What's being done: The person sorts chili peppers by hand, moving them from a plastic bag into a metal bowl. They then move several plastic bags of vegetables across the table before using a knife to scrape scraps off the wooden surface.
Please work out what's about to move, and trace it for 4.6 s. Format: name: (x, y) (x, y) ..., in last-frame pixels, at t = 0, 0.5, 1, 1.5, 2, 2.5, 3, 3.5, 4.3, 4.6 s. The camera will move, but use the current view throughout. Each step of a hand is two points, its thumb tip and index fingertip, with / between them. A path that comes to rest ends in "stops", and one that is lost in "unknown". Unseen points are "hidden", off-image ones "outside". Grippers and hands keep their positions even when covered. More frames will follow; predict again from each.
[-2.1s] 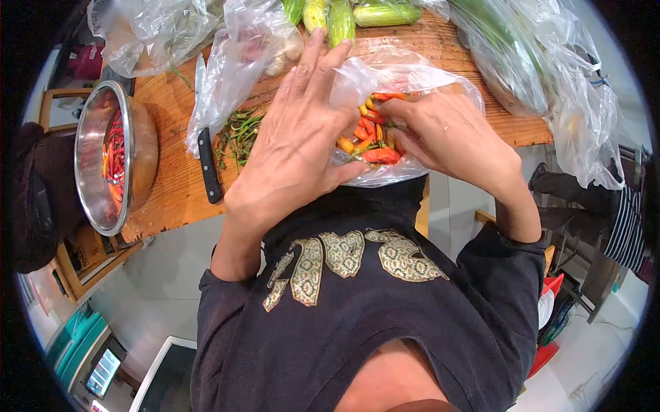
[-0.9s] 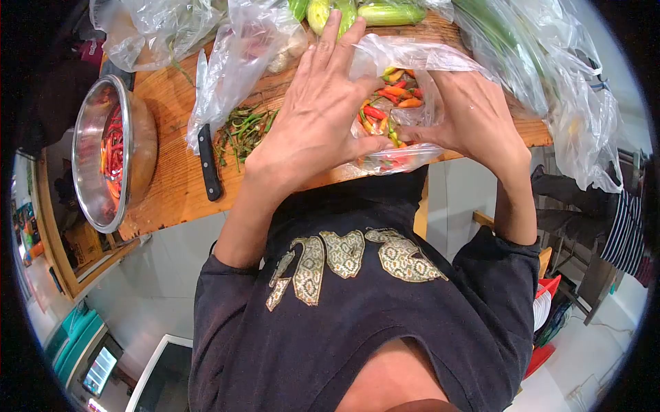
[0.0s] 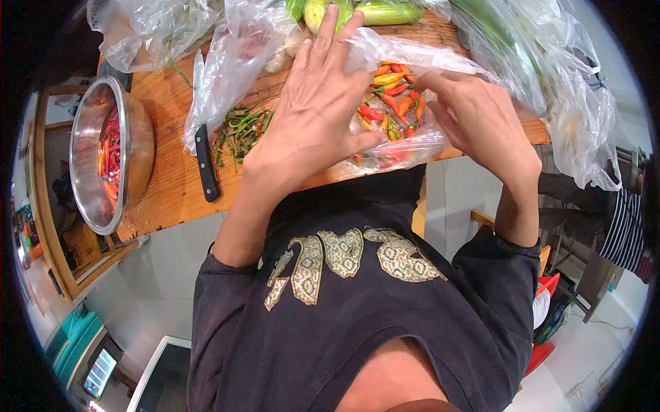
clear plastic bag of chili peppers: (394, 103) (386, 139) (384, 135) (385, 130) (372, 111) (390, 124) stops
red chili pepper: hidden hidden hidden hidden hidden (400, 132) (395, 176) (368, 126) (323, 134) (295, 127)
red-orange chili pepper: hidden hidden hidden hidden hidden hidden hidden (405, 152) (365, 141) (346, 135)
left hand: (372, 129)/(384, 62) (348, 188)/(370, 109) (346, 190)/(365, 105) (352, 191)/(369, 97) (337, 161)/(366, 72) (385, 183)/(380, 151) (385, 191)/(388, 166) (367, 150)/(378, 117) (377, 162)/(377, 144) (345, 151)/(357, 124)
right hand: (428, 121)/(428, 83) (405, 179)/(409, 138) (425, 122)/(414, 97) (383, 172)/(377, 162) (399, 129)/(403, 108) (421, 143)/(431, 128) (413, 176)/(416, 166) (426, 130)/(417, 121) (394, 139)/(387, 119) (403, 161)/(391, 153)

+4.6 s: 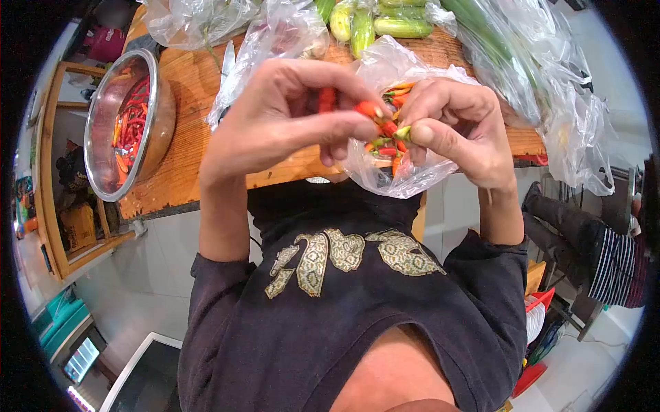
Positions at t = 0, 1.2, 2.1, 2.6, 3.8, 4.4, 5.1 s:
clear plastic bag of chili peppers: (400, 118) (400, 118) (387, 116) (371, 109) (397, 125) (398, 122) (390, 117)
left hand: (368, 121)/(377, 104) (93, 120)/(87, 131) (338, 174)/(345, 164) (322, 188)/(340, 170) (348, 185)/(371, 156) (350, 188)/(374, 165) (370, 197)/(378, 156)
right hand: (414, 131)/(404, 126) (405, 151)/(401, 138) (393, 159)/(393, 145) (372, 127)/(358, 100) (423, 144)/(415, 110) (408, 144)/(404, 116) (403, 150)/(400, 135)

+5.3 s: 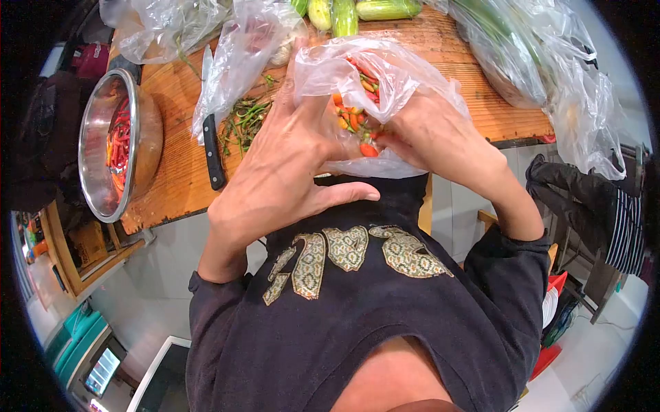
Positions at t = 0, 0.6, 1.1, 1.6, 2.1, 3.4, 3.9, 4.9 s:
clear plastic bag of chili peppers: (371, 106) (375, 80) (384, 89) (371, 81) (383, 86) (384, 93) (386, 93) (404, 93)
left hand: (364, 192)/(367, 146) (357, 125)/(345, 115) (358, 139)/(340, 123) (352, 128)/(342, 111) (364, 137)/(352, 117) (365, 139)/(359, 74) (371, 160)/(361, 85) (367, 149)/(370, 132)
right hand: (387, 131)/(381, 116) (396, 90)/(391, 60) (417, 119)/(411, 72) (349, 88)/(350, 44) (417, 105)/(413, 72) (398, 103)/(385, 83) (425, 100)/(430, 87) (405, 148)/(398, 131)

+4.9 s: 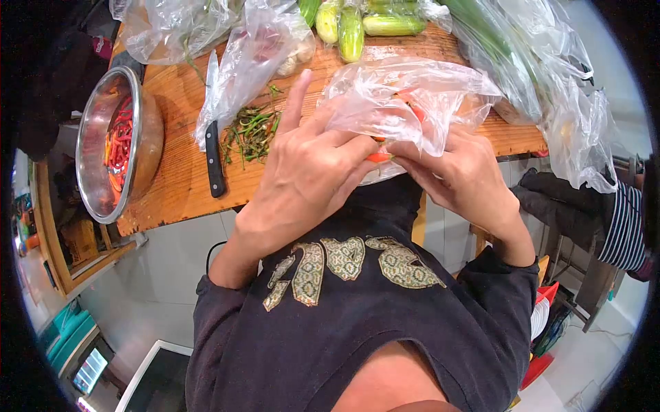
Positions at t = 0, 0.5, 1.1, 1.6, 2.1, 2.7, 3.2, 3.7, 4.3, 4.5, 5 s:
clear plastic bag of chili peppers: (407, 111) (401, 105) (401, 105) (401, 105) (401, 105) (401, 105) (401, 105) (416, 94) (416, 87) (444, 88) (382, 138)
orange chili pepper: (377, 158) (371, 144) (354, 132) (374, 131) (369, 231) (104, 159) hidden hidden hidden hidden hidden
left hand: (369, 164)/(373, 147) (362, 150)/(372, 130) (353, 142)/(356, 125) (376, 141)/(373, 121) (354, 242)/(356, 223) (99, 170)/(93, 158) (309, 154)/(312, 33) (398, 148)/(382, 34) (397, 102)/(373, 6) (469, 106)/(448, 20) (447, 121)/(458, 56)
right hand: (405, 164)/(400, 148) (395, 153)/(395, 137) (387, 137)/(381, 124) (437, 133)/(429, 112) (394, 235)/(382, 218) (260, 119)/(246, 110) (454, 168)/(499, 82) (452, 125)/(446, 105) (528, 67)/(521, 48) unknown

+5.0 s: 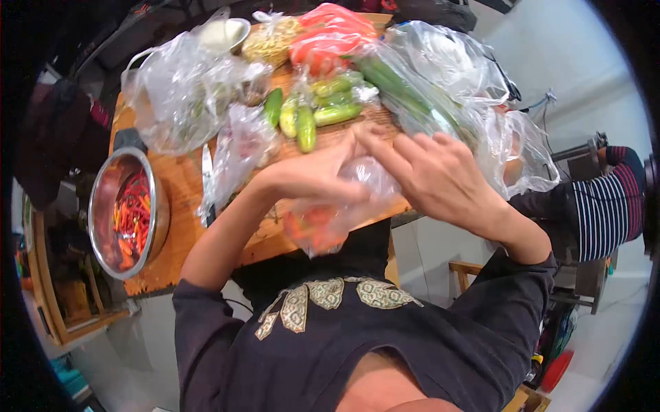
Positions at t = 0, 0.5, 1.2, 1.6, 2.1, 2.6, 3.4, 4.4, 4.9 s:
clear plastic bag of chili peppers: (330, 211) (379, 197) (368, 94) (379, 166) (382, 141) (390, 95) (402, 125) (379, 136) (374, 135)
left hand: (369, 192)/(379, 138) (369, 188)/(378, 157) (392, 137)/(411, 151) (363, 182)/(354, 171) (388, 151)/(386, 162) (386, 105)/(398, 109) (396, 164)/(392, 158) (357, 136)/(369, 144) (371, 163)/(386, 144)
right hand: (394, 174)/(359, 140) (437, 182)/(423, 211) (400, 217)/(374, 221) (403, 134)/(388, 135) (404, 135)/(400, 123) (407, 128)/(417, 124) (392, 133)/(400, 102) (385, 159)/(384, 145) (397, 162)/(397, 153)

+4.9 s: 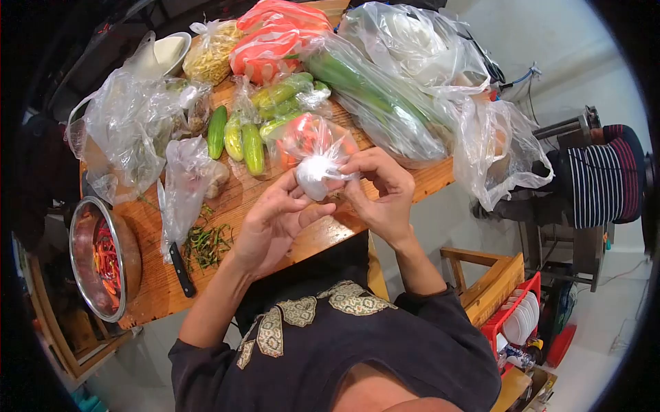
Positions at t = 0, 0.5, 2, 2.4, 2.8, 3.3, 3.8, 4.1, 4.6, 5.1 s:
clear plastic bag of chili peppers: (315, 152) (314, 148) (318, 171) (315, 171) (318, 166) (318, 165) (319, 165) (320, 165) (319, 164) (332, 166)
crumpled translucent white plastic bag: hidden hidden hidden hidden hidden outside outside outside outside (563, 116)
left hand: (304, 195)/(327, 163) (320, 193)/(342, 164) (319, 210)/(325, 208) (318, 208)/(318, 198) (329, 208)/(322, 184) (327, 214)/(322, 188) (330, 209)/(323, 186) (330, 210)/(322, 186) (324, 208)/(317, 175) (328, 219)/(347, 147)
right hand: (347, 178)/(344, 170) (332, 190)/(349, 165) (335, 216)/(338, 203) (339, 207)/(340, 183) outside (384, 5)/(384, 3) outside outside outside (561, 65)/(570, 40)

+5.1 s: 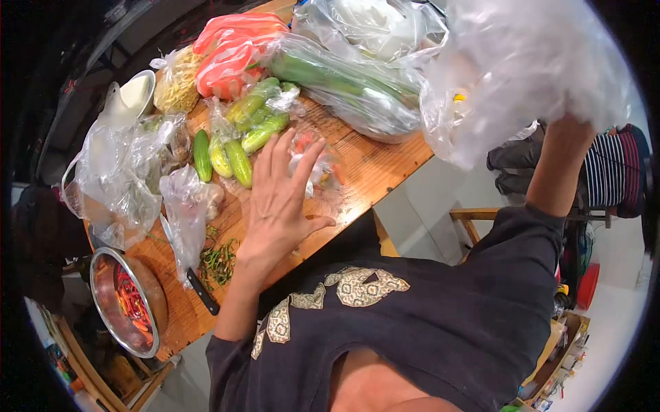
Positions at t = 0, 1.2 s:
clear plastic bag of chili peppers: (315, 163) outside
crumpled translucent white plastic bag: (531, 62) outside
left hand: (324, 213)/(322, 142) outside
right hand: (518, 10)/outside outside

